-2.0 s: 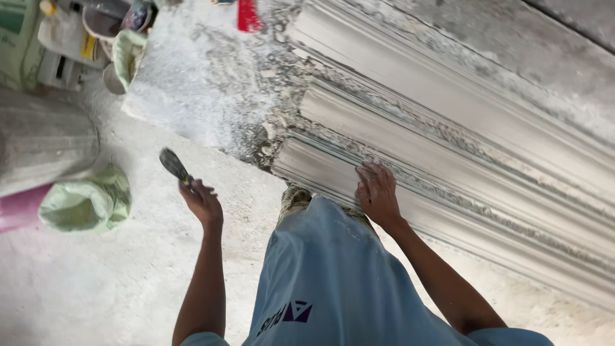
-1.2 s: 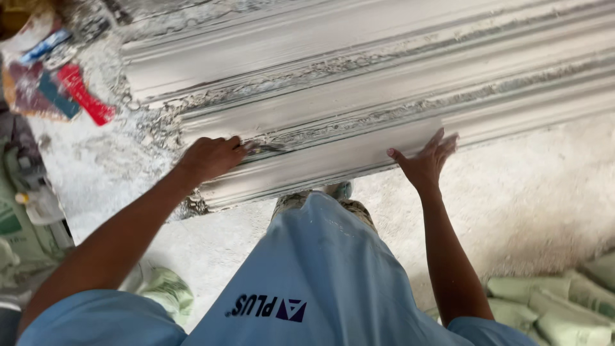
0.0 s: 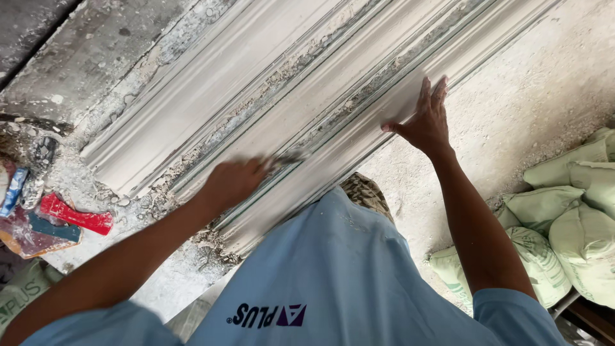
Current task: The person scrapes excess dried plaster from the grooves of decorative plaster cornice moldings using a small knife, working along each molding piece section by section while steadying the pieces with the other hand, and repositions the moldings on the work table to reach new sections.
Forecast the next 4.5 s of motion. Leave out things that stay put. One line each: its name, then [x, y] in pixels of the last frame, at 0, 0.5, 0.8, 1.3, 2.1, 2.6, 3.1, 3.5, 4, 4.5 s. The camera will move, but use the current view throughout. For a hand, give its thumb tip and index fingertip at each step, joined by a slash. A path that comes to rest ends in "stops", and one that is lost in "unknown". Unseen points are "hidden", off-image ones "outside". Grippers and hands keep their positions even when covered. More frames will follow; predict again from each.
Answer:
small putty knife with dark handle: [279, 161] [384, 73] [345, 102] outside outside outside outside outside outside outside
left hand: [258, 175]/[268, 161] [371, 82]/[365, 78] [326, 109]/[332, 103] outside outside outside outside outside outside outside
right hand: [382, 131]/[430, 75] [383, 130]/[436, 73] [377, 133]/[434, 79] [454, 92]/[454, 74] outside outside outside outside outside outside

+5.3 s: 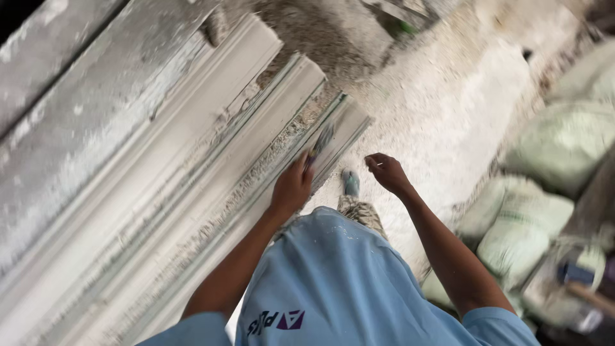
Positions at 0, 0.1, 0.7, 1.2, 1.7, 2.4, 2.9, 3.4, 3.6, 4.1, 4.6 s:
small putty knife with dark handle: [318, 147] [305, 179] [306, 254] [279, 249] [311, 220] [306, 190] [291, 210] [284, 214] [277, 231] [295, 220] [307, 192]
left hand: [313, 168]/[307, 149] [300, 202]/[290, 183] [318, 271]/[307, 265] [287, 263]/[271, 256] [330, 231]/[306, 227] [328, 176]/[311, 191] [310, 197]/[299, 204] [299, 208]/[282, 223] [291, 220]/[277, 233] [311, 240]/[304, 228] [313, 208]/[309, 197]
right hand: [366, 158]/[367, 159] [372, 144]/[374, 137] [341, 101]/[351, 109] [337, 97]/[351, 103] [307, 139]/[311, 133] [310, 179]/[279, 174] [301, 173]/[278, 177] [302, 170]/[279, 176] [302, 170]/[281, 176] [306, 163]/[285, 164] [360, 130]/[358, 101]

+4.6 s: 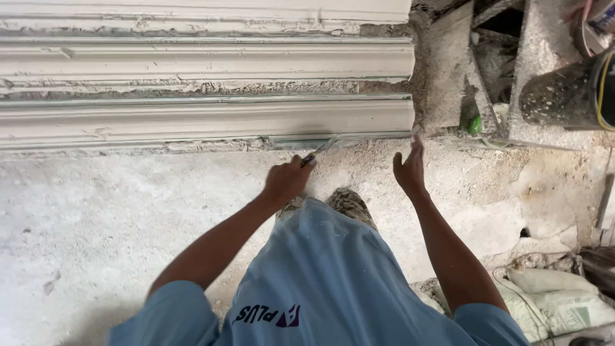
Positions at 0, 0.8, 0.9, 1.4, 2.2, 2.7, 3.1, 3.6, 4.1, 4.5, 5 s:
small putty knife with dark handle: [315, 154] [316, 146] [343, 144] [384, 146] [387, 147] [346, 159] [245, 174] [270, 139] [247, 140] [250, 141] [219, 140]
left hand: [307, 169]/[312, 159] [315, 161]/[320, 154] [333, 159]/[335, 152] [368, 161]/[366, 158] [377, 162]/[368, 160] [348, 170]/[352, 160] [262, 185]/[239, 174] [299, 141]/[275, 146] [281, 143]/[263, 145] [269, 140]/[246, 145] [247, 142]/[227, 147]
right hand: [396, 151]/[416, 129] [405, 143]/[413, 123] [405, 143]/[412, 123] [409, 147]/[409, 125] [413, 145]/[410, 137] [427, 128]/[422, 127] [340, 110]/[335, 104] [282, 125]/[268, 111] stops

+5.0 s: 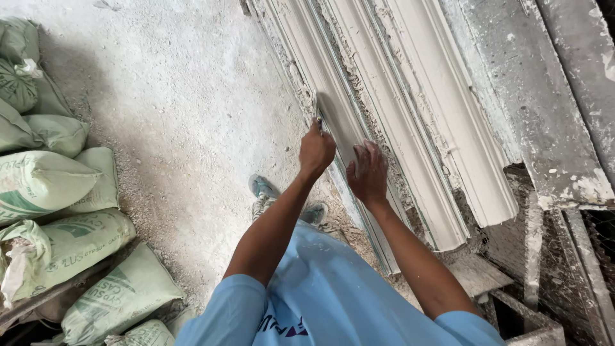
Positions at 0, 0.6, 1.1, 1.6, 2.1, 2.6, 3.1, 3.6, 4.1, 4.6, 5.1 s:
small putty knife with dark handle: [318, 114] [287, 81] [290, 85] [294, 87] [277, 43] [265, 16] outside outside outside outside outside
left hand: [326, 139]/[314, 123] [291, 97]/[280, 83] [288, 108]/[283, 90] [294, 108]/[288, 92] [283, 72]/[277, 61] [270, 35]/[259, 21] outside outside outside outside outside
right hand: [352, 163]/[358, 146] [353, 160]/[359, 144] [319, 88]/[326, 68] [310, 63]/[311, 49] [310, 61]/[311, 47] [310, 64]/[315, 56] [318, 72]/[320, 59] outside outside outside outside

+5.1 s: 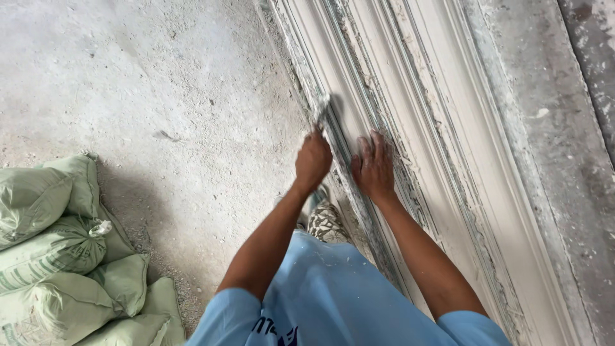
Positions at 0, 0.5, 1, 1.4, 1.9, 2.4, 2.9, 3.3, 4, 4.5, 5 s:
small putty knife with dark handle: [319, 113] [288, 45] outside outside outside outside outside outside outside outside outside
left hand: [321, 128]/[310, 114] [290, 68]/[287, 72] [263, 7]/[267, 22] outside/[257, 10] outside outside outside outside outside outside outside
right hand: [355, 154]/[362, 135] [344, 123]/[350, 102] [304, 46]/[312, 22] [310, 55]/[318, 36] outside outside outside outside outside [258, 5]/[256, 25] outside

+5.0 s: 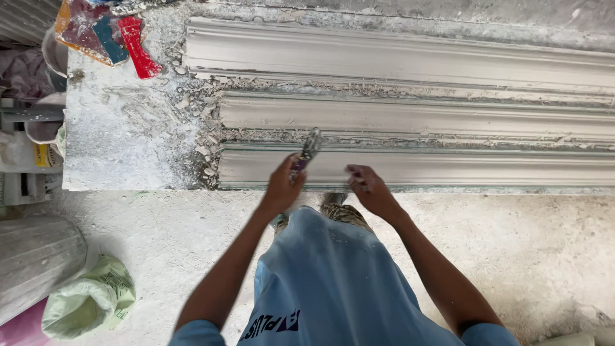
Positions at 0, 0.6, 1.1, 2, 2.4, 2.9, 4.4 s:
small putty knife with dark handle: [305, 156] [271, 147] [316, 146] [443, 146] [394, 145] [518, 151] [594, 156]
left hand: [304, 169]/[300, 153] [268, 165]/[275, 157] [301, 161]/[310, 155] [436, 157]/[429, 159] [384, 154]/[387, 151] [513, 162]/[508, 158] [588, 166]/[574, 166]
right hand: [352, 181]/[350, 168] [391, 182]/[418, 159] [402, 180]/[448, 172] [399, 186]/[439, 177] [489, 180]/[521, 171] [487, 175]/[529, 168] outside

